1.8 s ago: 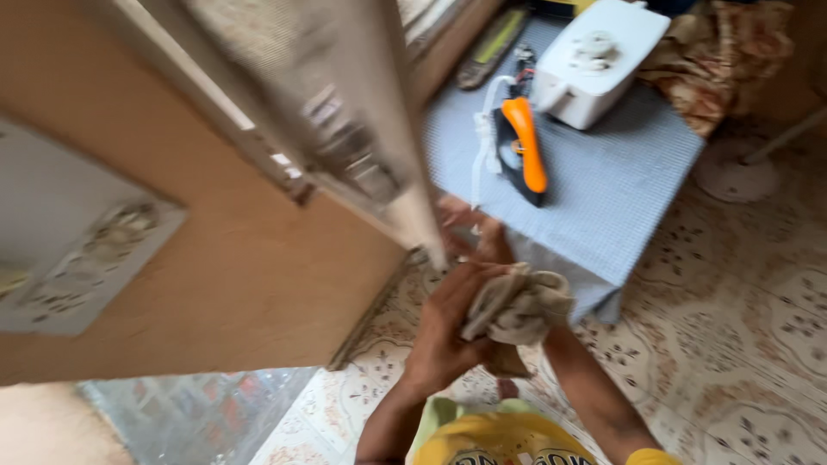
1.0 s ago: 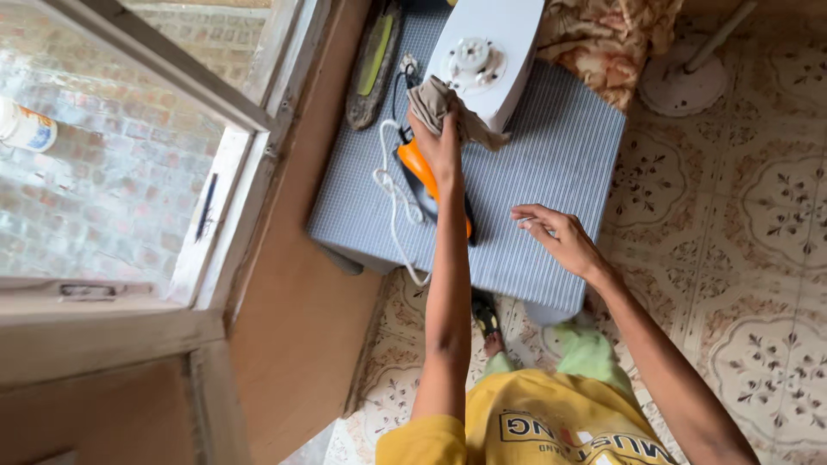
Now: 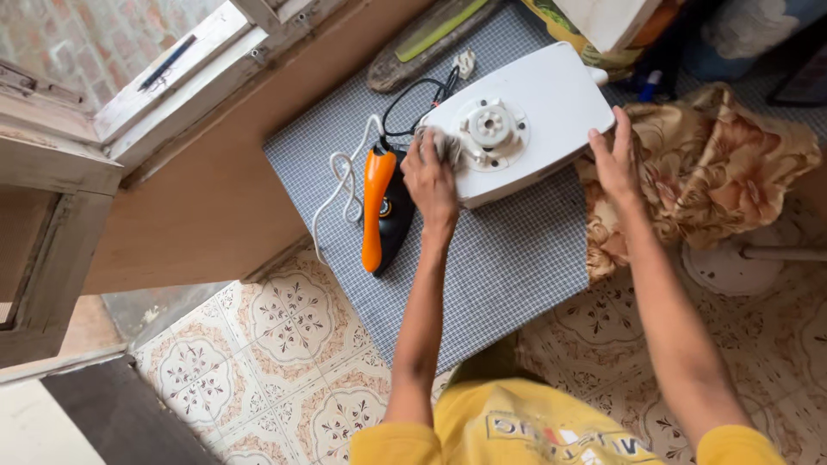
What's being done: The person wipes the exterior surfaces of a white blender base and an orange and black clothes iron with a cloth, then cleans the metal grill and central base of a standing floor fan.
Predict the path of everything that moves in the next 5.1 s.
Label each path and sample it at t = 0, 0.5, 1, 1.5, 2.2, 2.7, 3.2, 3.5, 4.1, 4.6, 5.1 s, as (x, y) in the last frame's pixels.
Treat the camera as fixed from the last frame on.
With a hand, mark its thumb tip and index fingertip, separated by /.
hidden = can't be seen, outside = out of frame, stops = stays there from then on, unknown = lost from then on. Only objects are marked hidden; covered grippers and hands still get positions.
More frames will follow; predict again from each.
grey-beige cleaning cloth: (443, 147) (443, 157) (462, 137) (552, 112) (573, 148) (581, 188) (502, 220) (479, 238) (566, 221) (581, 219) (573, 227)
white blender base: (517, 125) (524, 145) (535, 166) (525, 171) (529, 165) (532, 162) (531, 155) (528, 165) (531, 162) (545, 173) (541, 178)
left hand: (443, 161)/(429, 132) (444, 158)/(416, 141) (464, 156)/(459, 121) (545, 118)/(537, 86) (587, 159)/(592, 126) (589, 213)/(597, 185) (500, 233)/(491, 209) (499, 231)/(467, 238) (573, 215)/(531, 225) (585, 218)/(550, 219) (597, 219)/(560, 215)
right hand: (592, 130)/(616, 105) (600, 142)/(595, 122) (609, 170)/(608, 161) (620, 173)/(611, 166) (648, 157)/(654, 128) (618, 155)/(610, 117) (551, 185)/(535, 145) (561, 192)/(532, 165) (566, 180)/(539, 185) (575, 171)/(550, 182) (575, 171)/(548, 180)

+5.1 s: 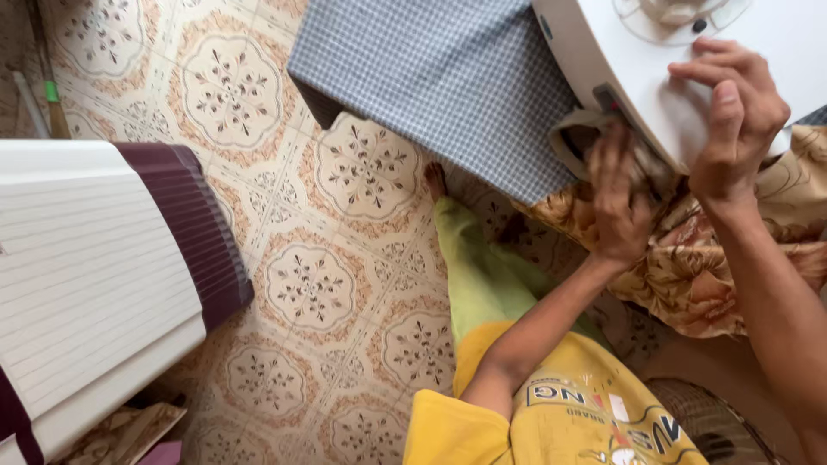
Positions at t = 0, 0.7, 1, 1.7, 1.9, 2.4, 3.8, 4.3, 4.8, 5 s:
grey-beige cleaning cloth: (607, 152) (626, 172) (737, 117) (716, 106) (725, 55) outside (724, 64) (712, 23) outside outside
white blender base: (685, 58) (690, 55) (683, 31) (724, 10) (706, 11) (705, 35) (661, 43) (670, 32) (659, 43) (673, 22)
left hand: (630, 175)/(623, 123) (630, 185)/(630, 144) (725, 150)/(727, 89) (700, 112)/(742, 65) (711, 93)/(767, 53) outside (764, 51)/(728, 68) (732, 29)/(690, 48) outside outside
right hand: (732, 88)/(680, 74) (755, 84)/(697, 78) outside outside outside outside (786, 21)/outside (805, 17)/outside (795, 16)/outside outside

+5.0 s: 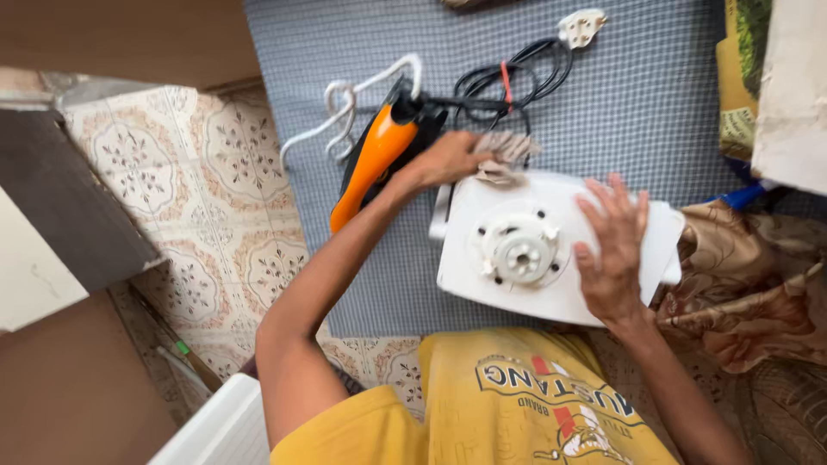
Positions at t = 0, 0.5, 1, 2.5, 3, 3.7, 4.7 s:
grey-beige cleaning cloth: (504, 155) (462, 180) (446, 228) (459, 234) (471, 211) (467, 157) (451, 226)
white blender base: (553, 251) (558, 259) (548, 235) (557, 249) (563, 246) (559, 249) (572, 240)
left hand: (500, 159)/(492, 164) (451, 195)/(451, 176) (452, 236)/(446, 208) (461, 238)/(458, 206) (464, 201)/(449, 169) (462, 163)/(454, 145) (454, 221)/(466, 207)
right hand: (574, 240)/(575, 201) (463, 252)/(454, 219) (442, 223)/(438, 196) (476, 199)/(467, 147) (481, 181)/(468, 119) (473, 194)/(467, 129) (474, 190)/(468, 145)

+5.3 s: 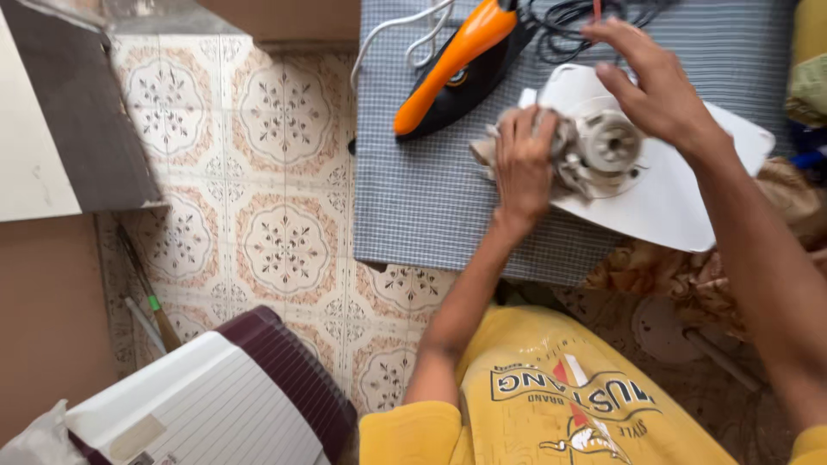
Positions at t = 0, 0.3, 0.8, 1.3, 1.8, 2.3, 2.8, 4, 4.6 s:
grey-beige cleaning cloth: (543, 149) (543, 108) (523, 192) (690, 177) (822, 238) (731, 131) (717, 139) (709, 198) (686, 245)
white blender base: (640, 155) (658, 162) (637, 157) (626, 155) (626, 155) (629, 147) (634, 152) (632, 149) (660, 152)
left hand: (548, 134)/(555, 111) (562, 119)/(578, 93) (548, 184)/(556, 163) (706, 180)/(744, 144) (798, 270)/(808, 214) (722, 210)/(767, 165) (722, 213)/(765, 164) (719, 219)/(757, 170) (663, 176)/(710, 145)
right hand: (597, 71)/(588, 33) (691, 161)/(692, 123) (714, 188)/(732, 143) (763, 265)/(777, 227) (767, 247)/(803, 233) (742, 138)/(743, 120) (722, 150)/(721, 137) (696, 213)/(716, 197) (657, 251)/(689, 269)

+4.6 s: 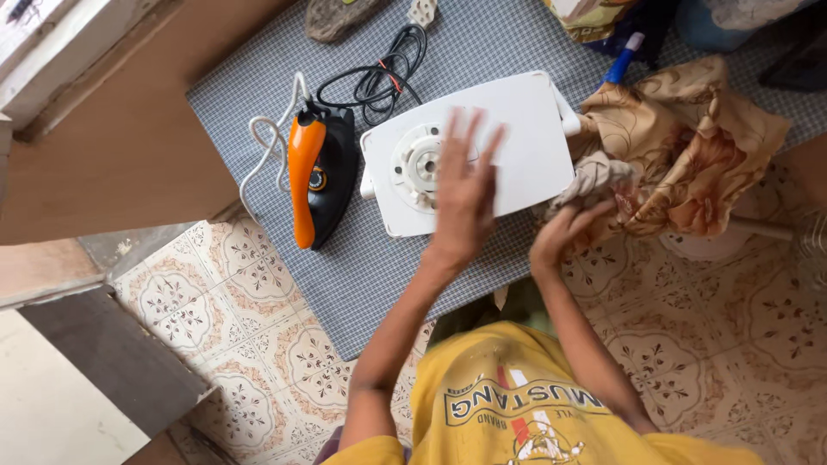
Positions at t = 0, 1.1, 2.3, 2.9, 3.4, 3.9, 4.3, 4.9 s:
grey-beige cleaning cloth: (592, 181) (463, 233) (450, 263) (416, 173) (423, 161) (500, 112) (501, 108) (505, 116)
white blender base: (468, 152) (472, 146) (453, 177) (457, 158) (466, 159) (456, 166) (453, 161) (466, 162)
left hand: (488, 165)/(495, 127) (467, 228)/(493, 190) (442, 295)/(456, 262) (462, 143)/(451, 130) (468, 142)/(461, 121) (537, 94)/(528, 53) (545, 89)/(536, 51) (552, 95)/(532, 64)
right hand: (570, 202)/(611, 197) (477, 223)/(515, 231) (467, 270)/(470, 232) (477, 175)/(495, 142) (490, 176)/(504, 141) (556, 138)/(565, 99) (548, 138)/(561, 97) (565, 139)/(581, 97)

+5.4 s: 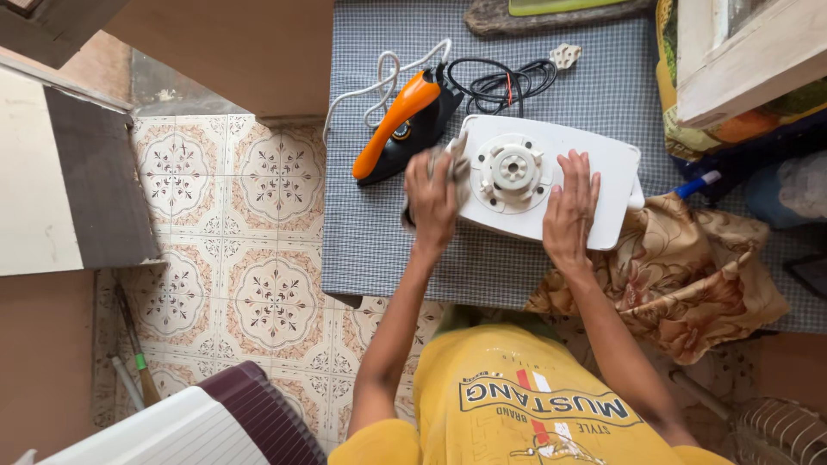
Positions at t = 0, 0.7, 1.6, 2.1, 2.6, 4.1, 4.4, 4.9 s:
grey-beige cleaning cloth: (442, 174) (526, 130) (582, 148) (575, 131) (583, 170) (502, 160) (579, 192) (554, 205)
left hand: (456, 178)/(451, 154) (541, 144)/(542, 123) (586, 159)/(595, 134) (620, 166)/(629, 144) (605, 205)/(621, 171) (569, 134)/(574, 125) (619, 179)/(630, 147) (585, 222)/(604, 196)
right hand: (560, 188)/(563, 156) (582, 195)/(590, 157) (576, 186)/(607, 149) (608, 206)/(649, 171) (622, 222)/(651, 174) (618, 199)/(606, 167) (644, 220)/(645, 182) (623, 211)/(621, 176)

